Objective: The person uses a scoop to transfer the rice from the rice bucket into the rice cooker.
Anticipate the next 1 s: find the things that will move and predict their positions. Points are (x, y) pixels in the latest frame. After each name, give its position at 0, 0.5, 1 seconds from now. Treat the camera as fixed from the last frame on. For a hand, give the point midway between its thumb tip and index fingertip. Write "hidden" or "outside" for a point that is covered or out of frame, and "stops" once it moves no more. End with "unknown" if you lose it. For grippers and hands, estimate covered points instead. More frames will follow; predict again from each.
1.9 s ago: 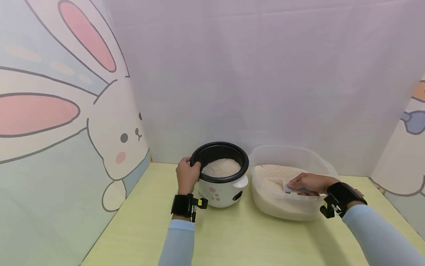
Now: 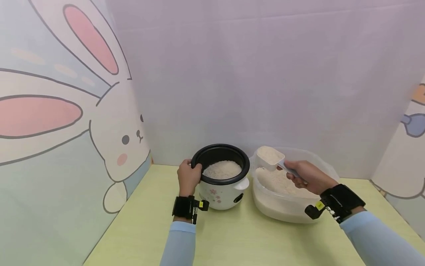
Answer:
white rice scoop with grey-blue handle: (273, 158) (265, 148) (254, 143)
right hand: (284, 164) (271, 158) (261, 156)

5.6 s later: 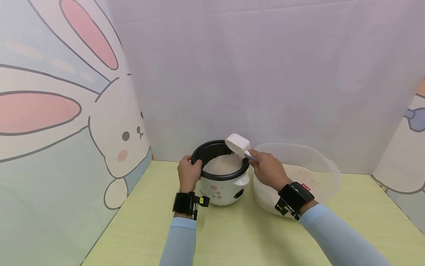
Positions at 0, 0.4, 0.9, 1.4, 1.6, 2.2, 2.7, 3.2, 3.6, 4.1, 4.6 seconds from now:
white rice scoop with grey-blue handle: (239, 146) (235, 150) (245, 142) (270, 146) (276, 151) (282, 164) (283, 173) (280, 177) (276, 179) (274, 181) (273, 183)
right hand: (251, 156) (250, 161) (259, 155) (283, 159) (289, 162) (294, 176) (295, 182) (292, 187) (287, 189) (284, 190) (282, 191)

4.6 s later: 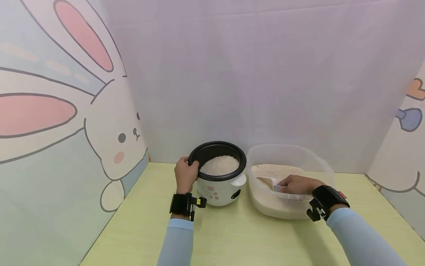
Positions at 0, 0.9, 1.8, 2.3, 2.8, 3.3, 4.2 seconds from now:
white rice scoop with grey-blue handle: (270, 183) (271, 183) (268, 173) (269, 165) (275, 158) (277, 154) (256, 144)
right hand: (278, 191) (281, 185) (280, 176) (283, 171) (286, 165) (287, 159) (264, 151)

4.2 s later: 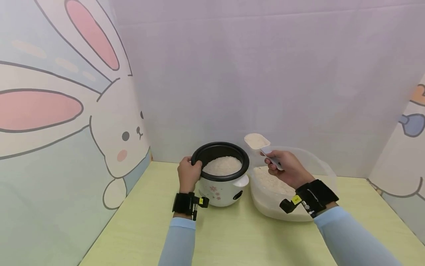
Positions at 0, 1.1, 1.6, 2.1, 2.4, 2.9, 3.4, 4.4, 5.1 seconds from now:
white rice scoop with grey-blue handle: (260, 145) (251, 144) (251, 144) (249, 144) (250, 143) (250, 144) (249, 144) (245, 144) (240, 145)
right hand: (268, 153) (258, 154) (258, 155) (256, 154) (256, 154) (256, 153) (255, 154) (253, 154) (251, 159)

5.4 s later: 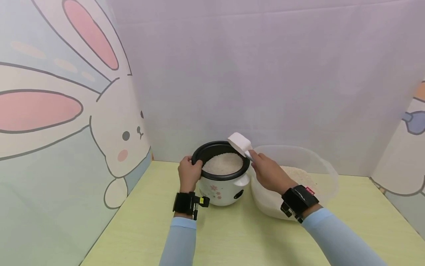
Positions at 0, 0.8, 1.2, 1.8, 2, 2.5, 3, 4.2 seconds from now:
white rice scoop with grey-blue handle: (240, 144) (274, 153) (289, 164) (298, 174) (299, 177) (297, 185) (292, 186) (277, 187)
right hand: (253, 158) (284, 164) (300, 176) (309, 182) (309, 183) (308, 188) (305, 189) (285, 189)

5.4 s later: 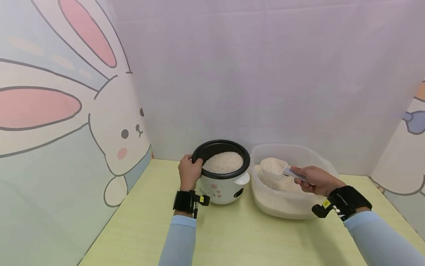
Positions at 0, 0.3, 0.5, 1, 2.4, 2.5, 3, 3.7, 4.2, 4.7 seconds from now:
white rice scoop with grey-blue handle: (278, 168) (280, 164) (281, 161) (280, 156) (255, 144) (254, 144) (251, 143) (250, 143) (249, 142) (247, 142)
right hand: (293, 171) (295, 168) (295, 166) (293, 162) (264, 154) (263, 153) (260, 153) (258, 153) (257, 151) (254, 151)

